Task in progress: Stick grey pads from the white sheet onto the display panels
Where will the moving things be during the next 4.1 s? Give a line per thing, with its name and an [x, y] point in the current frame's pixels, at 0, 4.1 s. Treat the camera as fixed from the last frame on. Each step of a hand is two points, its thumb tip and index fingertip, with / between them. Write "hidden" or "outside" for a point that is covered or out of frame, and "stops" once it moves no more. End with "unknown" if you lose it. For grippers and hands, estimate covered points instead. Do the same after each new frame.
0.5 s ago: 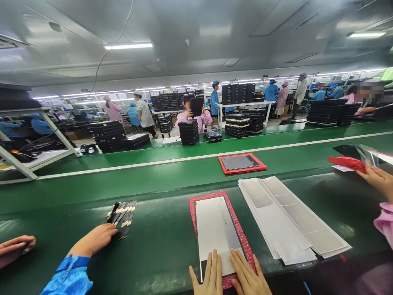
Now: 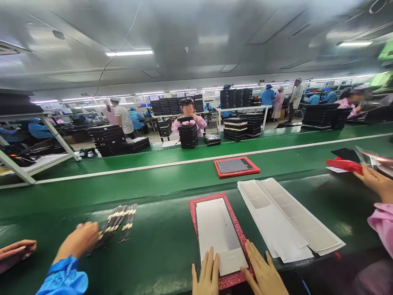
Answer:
display panel on red bubble wrap: [219, 238] [94, 217]
display panel on red bubble wrap: [236, 166] [230, 223]
left hand: [209, 277]/[208, 252] [219, 192]/[222, 191]
right hand: [244, 266]/[245, 240] [267, 233]/[259, 227]

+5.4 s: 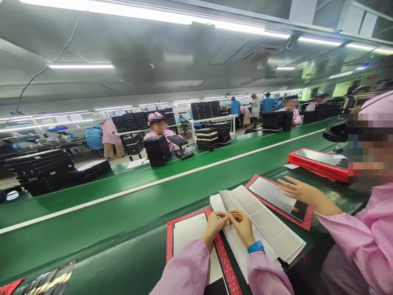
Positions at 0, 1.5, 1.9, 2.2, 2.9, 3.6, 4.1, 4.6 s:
grey adhesive pad: [228, 216] [221, 244] [214, 269] [209, 270] [212, 294] stops
left hand: [229, 216]/[228, 217] [218, 270]/[221, 268] [202, 280]/[196, 277] [194, 283]/[186, 288] outside outside outside outside
right hand: [229, 214]/[230, 213] [220, 256]/[223, 244] [217, 264]/[222, 246] [219, 268]/[222, 253] [226, 288]/[225, 272] [226, 289]/[226, 275] [226, 290]/[224, 279] [227, 290]/[224, 279]

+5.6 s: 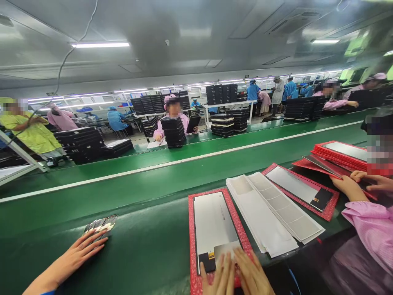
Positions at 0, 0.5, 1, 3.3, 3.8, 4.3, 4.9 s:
display panel on red bubble wrap: [217, 233] [217, 233] [215, 233] [30, 259] stops
grey adhesive pad: hidden hidden hidden [239, 182] [240, 180] [243, 179] [272, 174]
left hand: [188, 266]/[190, 252] [89, 240]/[100, 224] [88, 241]/[95, 248] [238, 183]/[237, 182] [239, 182]/[240, 183] [241, 182]/[242, 184] [232, 183]/[231, 184]
right hand: [238, 274]/[231, 256] [238, 276]/[243, 252] [227, 268]/[224, 248] [241, 185]/[241, 184] [242, 184]/[241, 184] [245, 183]/[243, 183] [266, 175]/[273, 173]

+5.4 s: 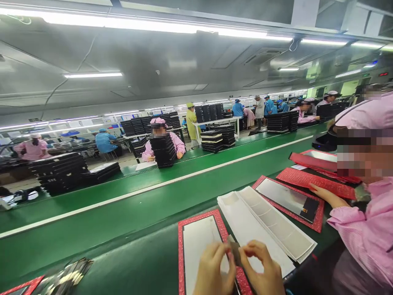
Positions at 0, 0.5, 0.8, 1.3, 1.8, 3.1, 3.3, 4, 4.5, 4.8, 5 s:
grey adhesive pad: [235, 250] [209, 294] [214, 292] outside outside stops
left hand: [231, 254]/[233, 249] outside/[211, 278] [203, 294]/[200, 274] [202, 294]/[205, 289] [209, 293]/[197, 271] outside/[200, 272] outside/[199, 271] outside/[200, 270] stops
right hand: [244, 250]/[247, 245] outside/[214, 293] [225, 284]/[231, 268] [233, 289]/[236, 269] [238, 287]/[239, 273] [242, 293]/[236, 281] [242, 293]/[236, 282] [242, 294]/[236, 285] stops

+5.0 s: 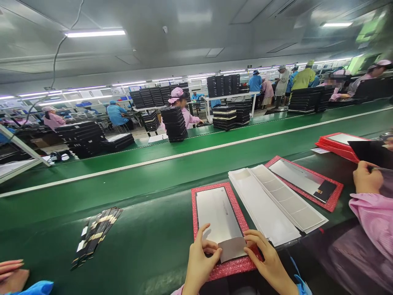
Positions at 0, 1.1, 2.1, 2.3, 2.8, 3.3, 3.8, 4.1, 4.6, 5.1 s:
left hand: [222, 247]/[211, 224] [221, 247]/[213, 224] [221, 253]/[212, 229] [221, 253]/[212, 230] [219, 250]/[217, 234] [219, 248]/[221, 248] [215, 251]/[217, 240] [239, 261]/[238, 243] [224, 258]/[228, 244] [200, 239]/[198, 229]
right hand: [249, 248]/[244, 240] [249, 248]/[244, 241] [250, 255]/[243, 249] [251, 256]/[246, 248] [233, 271]/[230, 258] [232, 274]/[232, 256] [237, 266]/[237, 249] [248, 264]/[240, 252] [227, 262]/[222, 244] [242, 259]/[242, 239]

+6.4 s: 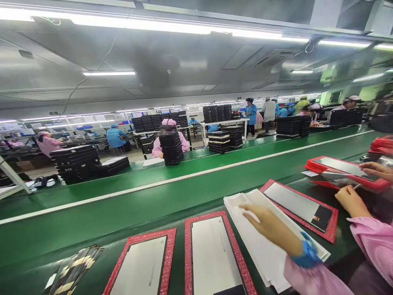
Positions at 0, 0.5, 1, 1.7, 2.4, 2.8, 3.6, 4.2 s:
grey adhesive pad: hidden hidden [235, 199] [235, 198] [258, 196] [240, 246] [231, 285] outside
right hand: [245, 215]/[237, 207] [232, 201]/[232, 199] [235, 198]/[235, 197] [238, 194]/[239, 195] [263, 192]/[266, 188] [229, 265]/[232, 246] [244, 279]/[247, 255] [247, 294]/[246, 264]

